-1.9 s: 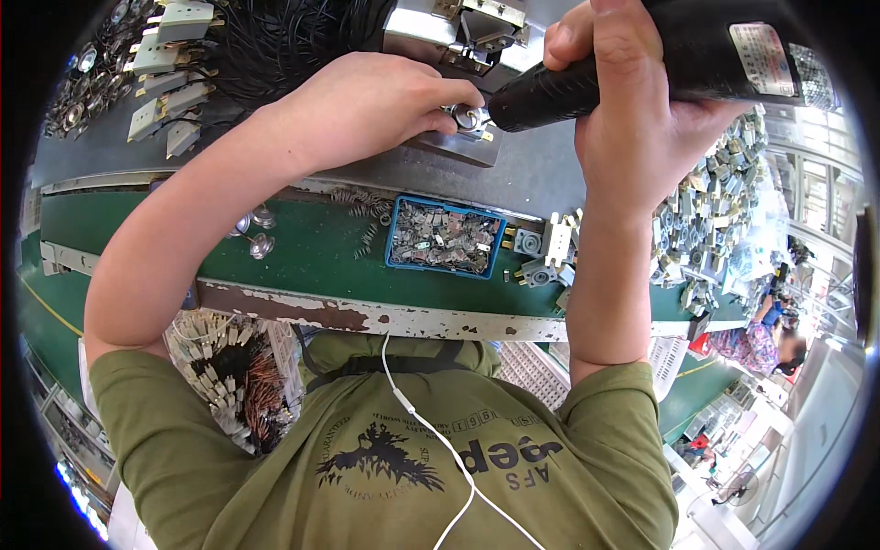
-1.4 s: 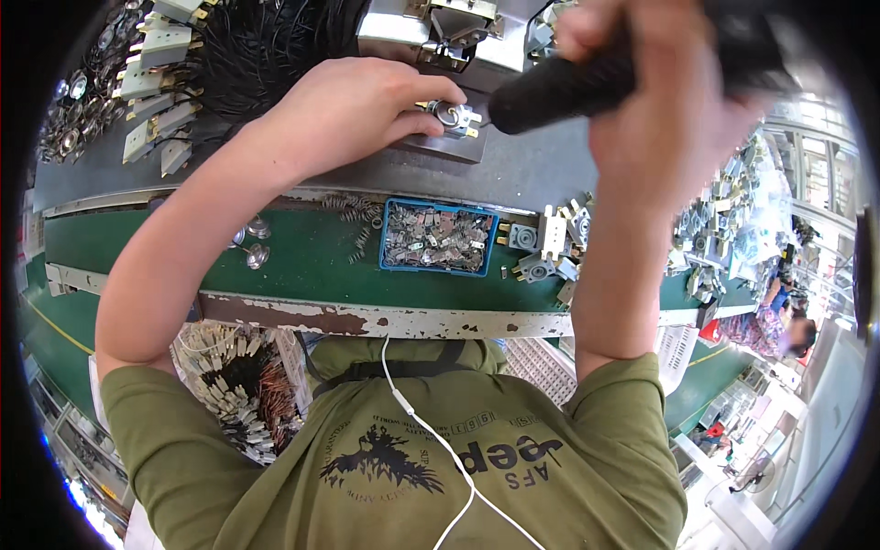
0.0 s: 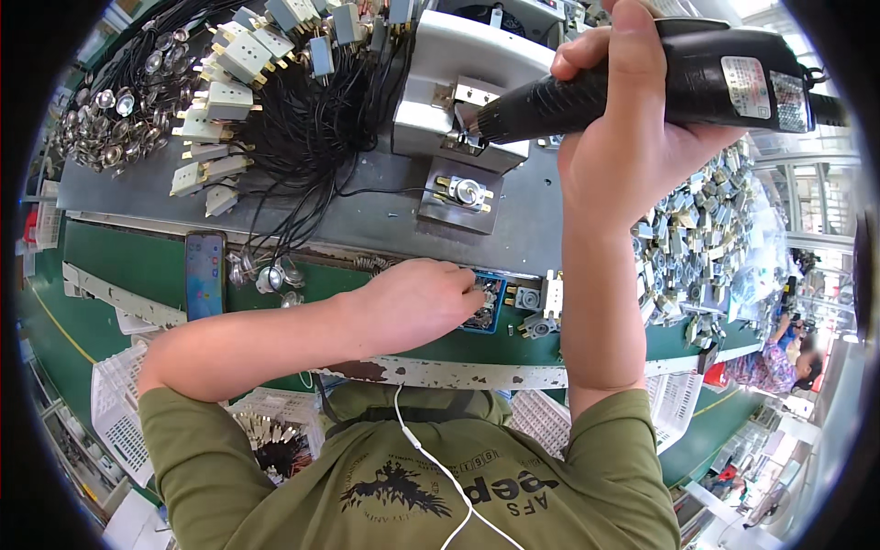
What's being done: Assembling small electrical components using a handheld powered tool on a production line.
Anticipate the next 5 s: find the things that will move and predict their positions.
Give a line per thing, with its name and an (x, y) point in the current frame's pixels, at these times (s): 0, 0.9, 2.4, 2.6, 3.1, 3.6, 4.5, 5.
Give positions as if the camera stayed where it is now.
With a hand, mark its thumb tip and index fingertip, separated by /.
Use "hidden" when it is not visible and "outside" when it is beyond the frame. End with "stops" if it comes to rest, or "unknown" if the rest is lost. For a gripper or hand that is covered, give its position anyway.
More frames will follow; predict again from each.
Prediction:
black electric screwdriver: (660, 85) (624, 54) (558, 88) (565, 93) (644, 157) (606, 115) stops
gray switch housing with metal cap and wire: (465, 192) (465, 192) (469, 194) (470, 196) (477, 198) (429, 204) (355, 179) (417, 175)
left hand: (454, 313)/(458, 304) (451, 282)/(456, 275) (443, 201)/(436, 180) (443, 204)/(436, 181) (457, 216)/(463, 187) (409, 231)/(436, 194) (345, 213)/(339, 132) (378, 193)/(417, 143)
right hand: (595, 5)/(635, 4) outside (457, 49)/(555, 5) (458, 66)/(515, 28) (700, 57)/(659, 31) (654, 104)/(754, 97) (392, 268)/(370, 184) (548, 248)/(504, 245)

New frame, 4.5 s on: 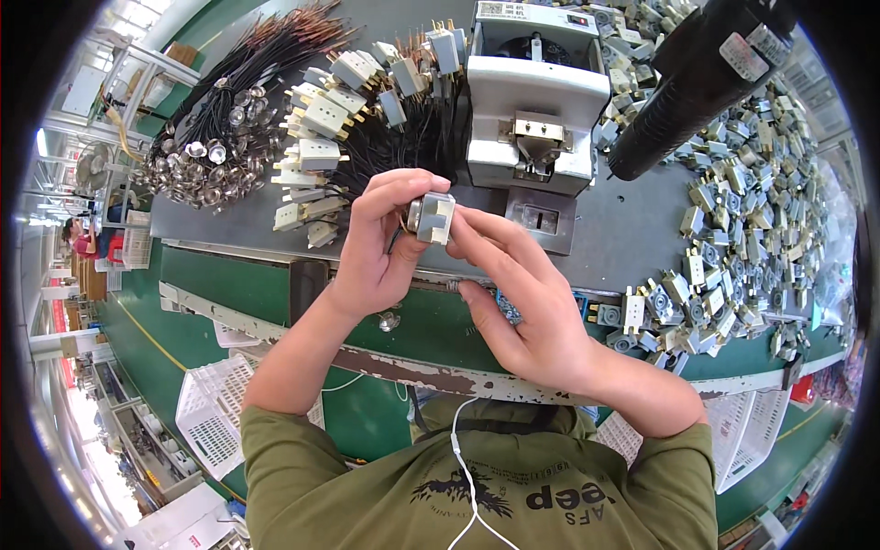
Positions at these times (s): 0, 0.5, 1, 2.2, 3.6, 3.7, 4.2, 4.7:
black electric screwdriver: (701, 80) (701, 80) (588, 133) (677, 153) (647, 153) (647, 152) (663, 147) (756, 179)
gray switch housing with metal cap and wire: (433, 217) (489, 209) (546, 218) (549, 219) (548, 222) (549, 221) (552, 223) (542, 221)
left hand: (427, 246)/(414, 178) (458, 225)/(483, 180) (526, 228)/(546, 201) (532, 230)/(542, 209) (537, 231)/(547, 208) (537, 231)/(548, 208) (535, 230)/(544, 210) (567, 236)/(569, 208)
right hand: (472, 290)/(445, 221) (605, 266)/(561, 266) (689, 31)/(732, 16) (616, 113)/(625, 91) (595, 124)/(593, 104) (595, 123)/(594, 103) (684, 155)/(637, 112) unknown

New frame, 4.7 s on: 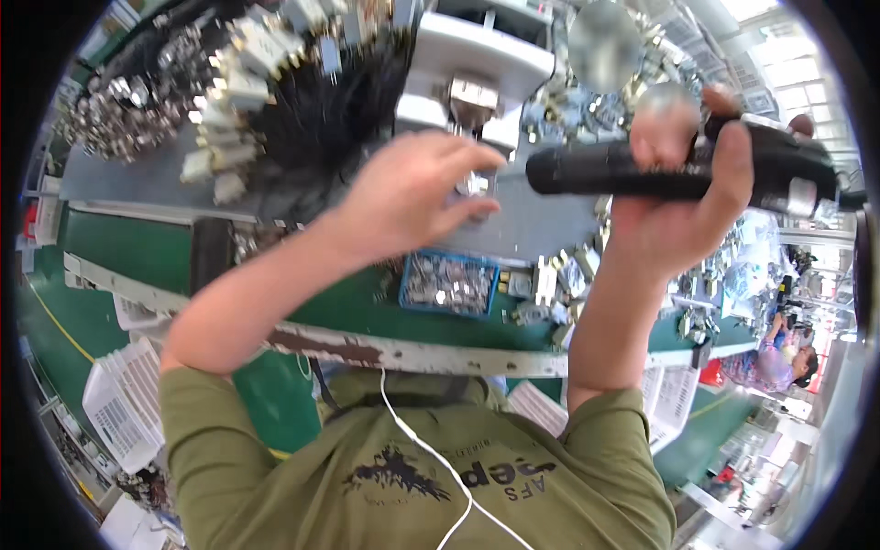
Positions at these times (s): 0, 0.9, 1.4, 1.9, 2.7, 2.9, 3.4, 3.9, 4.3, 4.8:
black electric screwdriver: (687, 168) (694, 206) (711, 157) (685, 165) (667, 125) (673, 131) (683, 135) (651, 88) (624, 66) (582, 42)
left hand: (486, 208)/(492, 181) outside unknown
right hand: (739, 152)/(785, 116) (679, 183)/(741, 142) (776, 209)/(725, 98) (776, 176)/(725, 90) (749, 89)/(706, 55) (761, 97)/(723, 68) (782, 109)/(748, 78) (675, 7)/(695, 8) (639, 51)/(644, 31) (550, 27)/(558, 0)

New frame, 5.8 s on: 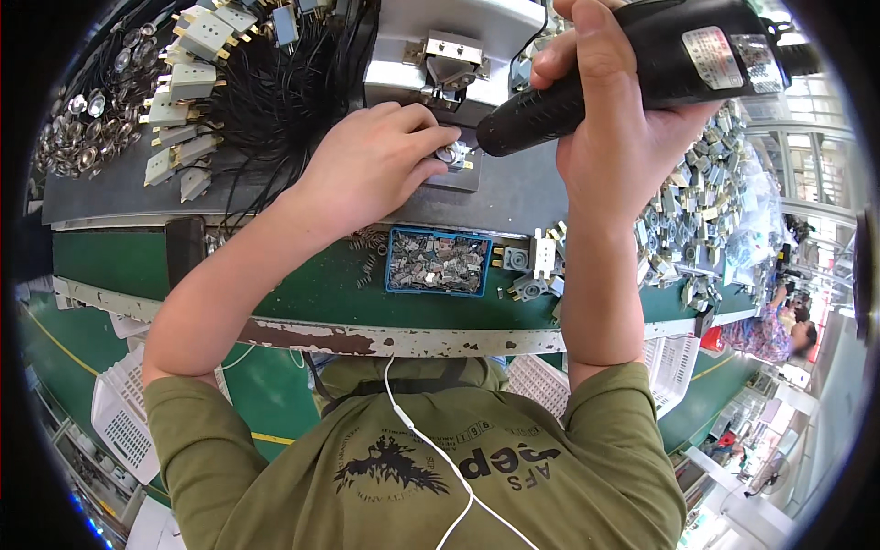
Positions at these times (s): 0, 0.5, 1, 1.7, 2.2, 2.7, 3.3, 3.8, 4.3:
black electric screwdriver: (639, 69) (631, 74) (625, 83) (665, 125) (552, 50) stops
gray switch housing with metal cap and wire: (455, 155) (458, 157) (458, 156) (457, 176) (208, 77) (174, 133) (172, 124) (155, 151) (155, 151)
gray switch housing with brass terminals: hidden hidden hidden hidden hidden hidden hidden (581, 118) (567, 147)
left hand: (435, 170)/(448, 136) (442, 174)/(452, 139) (440, 170)/(453, 137) (434, 191)/(448, 166) (208, 106)/(167, 53) (171, 144)/(150, 125) (171, 121)/(163, 90) (334, 230)/(338, 213) (347, 297)/(347, 279)
right hand: (548, 28)/(559, 22) (618, 82)/(618, 57) (597, 50)/(589, 37) (660, 41)/outside (640, 161)/(741, 155) (604, 181)/(698, 155) (583, 118)/(588, 93) (575, 133)/(585, 108) (567, 168)/(583, 122)

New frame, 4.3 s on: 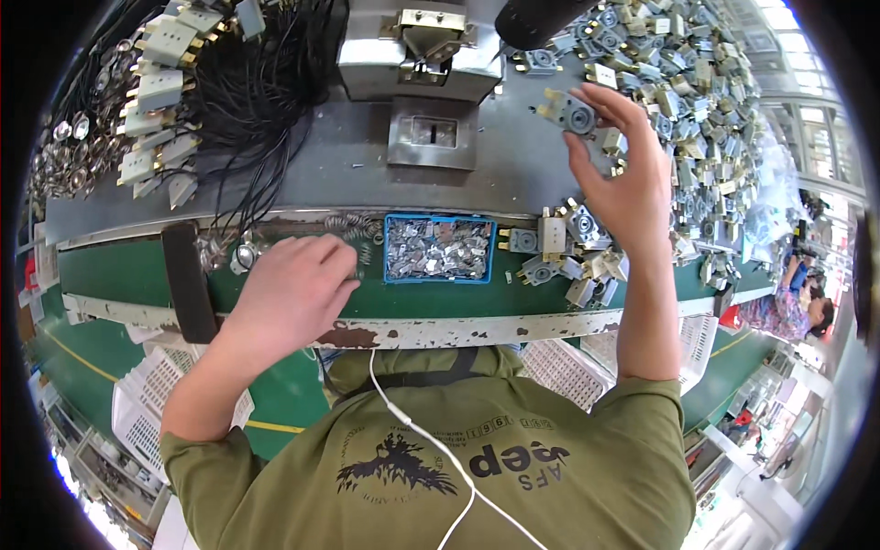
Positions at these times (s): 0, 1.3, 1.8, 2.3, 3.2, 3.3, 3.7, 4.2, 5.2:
gray switch housing with brass terminals: (571, 113) (440, 128) (440, 128) (440, 128) (448, 131) (449, 132) (439, 127) stops
round metal cap with black wire: hidden (267, 244) (264, 246) (365, 247) (473, 233) (473, 234) (473, 242) (510, 193) (475, 166)
bunch of wired metal caps: (231, 254) (241, 274) (195, 261) (239, 265) stops
left hand: (346, 288)/(344, 269) (236, 230)/(220, 228) (210, 220)/(198, 220) (283, 180)/(286, 162) (437, 135)/(431, 117) (438, 135)/(432, 119) (431, 167)/(440, 136) (390, 205)/(409, 188) (383, 197)/(371, 184)
right hand: (573, 136)/(586, 85) (282, 241)/(281, 219) (286, 203)/(290, 215) (353, 196)/(338, 166) (466, 237)/(459, 209) (464, 239)/(457, 211) (465, 252)/(460, 222) (492, 221)/(483, 163) (474, 190)/(477, 130)

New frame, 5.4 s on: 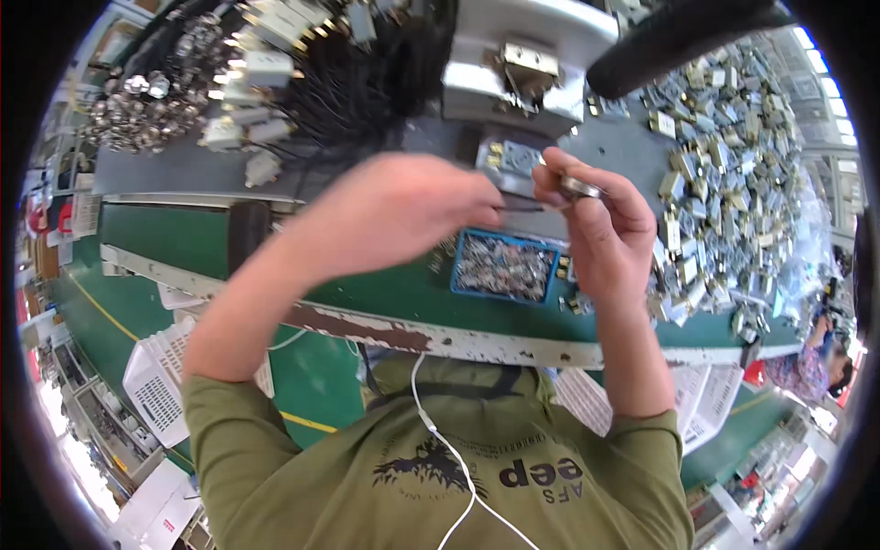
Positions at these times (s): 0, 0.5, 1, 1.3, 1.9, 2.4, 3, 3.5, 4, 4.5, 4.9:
black electric screwdriver: (681, 39) (681, 39) (681, 39) (681, 39) (681, 39) (707, 81) (704, 33) (699, 33) (682, 16) (702, 95) (687, 85)
round metal cap with black wire: (577, 187) (544, 198) (512, 233) (512, 248) (516, 158) stops
left hand: (474, 226)/(485, 211) (470, 222)/(465, 209) (474, 243)/(450, 223) (480, 267)/(511, 233) (499, 174)/(519, 148) (499, 169)/(520, 143) (500, 178)/(519, 148) stops
right hand: (573, 209)/(560, 169) (542, 213)/(536, 179) (517, 253)/(495, 221) (553, 213)/(557, 158) (754, 164)/(797, 123) unknown

